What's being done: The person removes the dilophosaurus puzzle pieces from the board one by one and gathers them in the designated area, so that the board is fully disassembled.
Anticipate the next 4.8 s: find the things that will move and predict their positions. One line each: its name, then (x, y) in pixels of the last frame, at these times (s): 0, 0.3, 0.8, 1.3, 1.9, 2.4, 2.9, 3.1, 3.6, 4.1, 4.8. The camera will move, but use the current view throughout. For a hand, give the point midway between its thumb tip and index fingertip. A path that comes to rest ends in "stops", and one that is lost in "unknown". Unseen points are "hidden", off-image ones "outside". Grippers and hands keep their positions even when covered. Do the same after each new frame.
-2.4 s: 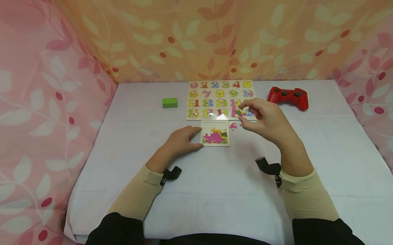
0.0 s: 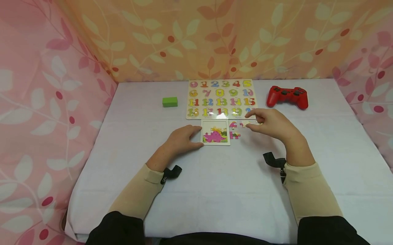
pink and yellow cross-shaped jigsaw piece: (215, 133) (215, 133) (215, 133) (215, 133) (215, 133) (215, 132) (214, 132) (214, 132) (213, 131) (212, 127) (229, 113)
right hand: (247, 123) (252, 116) (240, 112) (216, 125) (214, 133) (214, 131) (214, 130) (214, 131) (213, 131) (213, 127) (232, 113)

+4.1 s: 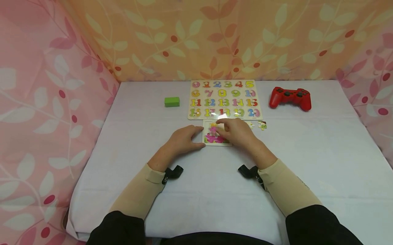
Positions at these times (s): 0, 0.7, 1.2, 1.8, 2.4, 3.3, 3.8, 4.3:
pink and yellow cross-shaped jigsaw piece: (214, 128) (232, 114) (253, 109) (260, 120) (252, 135) stops
right hand: (215, 128) (235, 113) (257, 109) (263, 120) (255, 134) (256, 130) (263, 119) (249, 119)

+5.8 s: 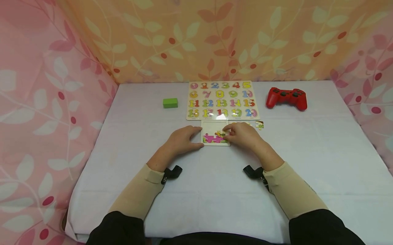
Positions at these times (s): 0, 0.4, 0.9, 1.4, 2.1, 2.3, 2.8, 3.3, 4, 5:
yellow and green jigsaw piece: (221, 133) (221, 134) (225, 128) (239, 120) (264, 114) (269, 115) (271, 120) (267, 127) (261, 137) (261, 137)
right hand: (223, 135) (223, 136) (228, 128) (244, 121) (270, 117) (274, 118) (276, 122) (272, 130) (264, 137) (270, 120)

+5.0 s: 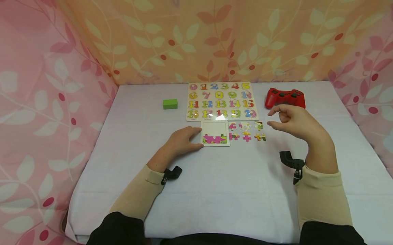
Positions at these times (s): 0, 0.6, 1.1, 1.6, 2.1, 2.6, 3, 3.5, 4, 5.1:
right hand: (269, 121) (251, 119) (223, 130) (209, 140) stops

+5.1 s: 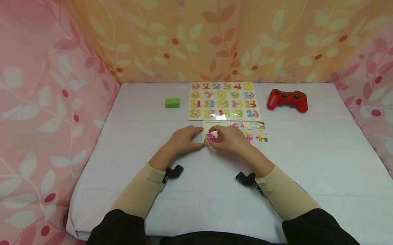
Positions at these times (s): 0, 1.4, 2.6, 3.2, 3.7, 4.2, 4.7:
pink jigsaw corner piece with green edge: (209, 138) (239, 140) (237, 151) stops
right hand: (209, 139) (241, 142) (241, 146) (252, 126) (227, 128) (217, 142) (217, 142)

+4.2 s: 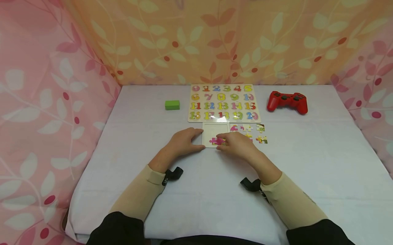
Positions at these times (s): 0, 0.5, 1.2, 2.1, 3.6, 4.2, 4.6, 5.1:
magenta jigsaw piece: (216, 142) (216, 141) (216, 141) (216, 139) (251, 153) stops
right hand: (216, 144) (217, 144) (219, 142) (220, 139) (255, 150) (257, 140) (251, 132) (230, 133)

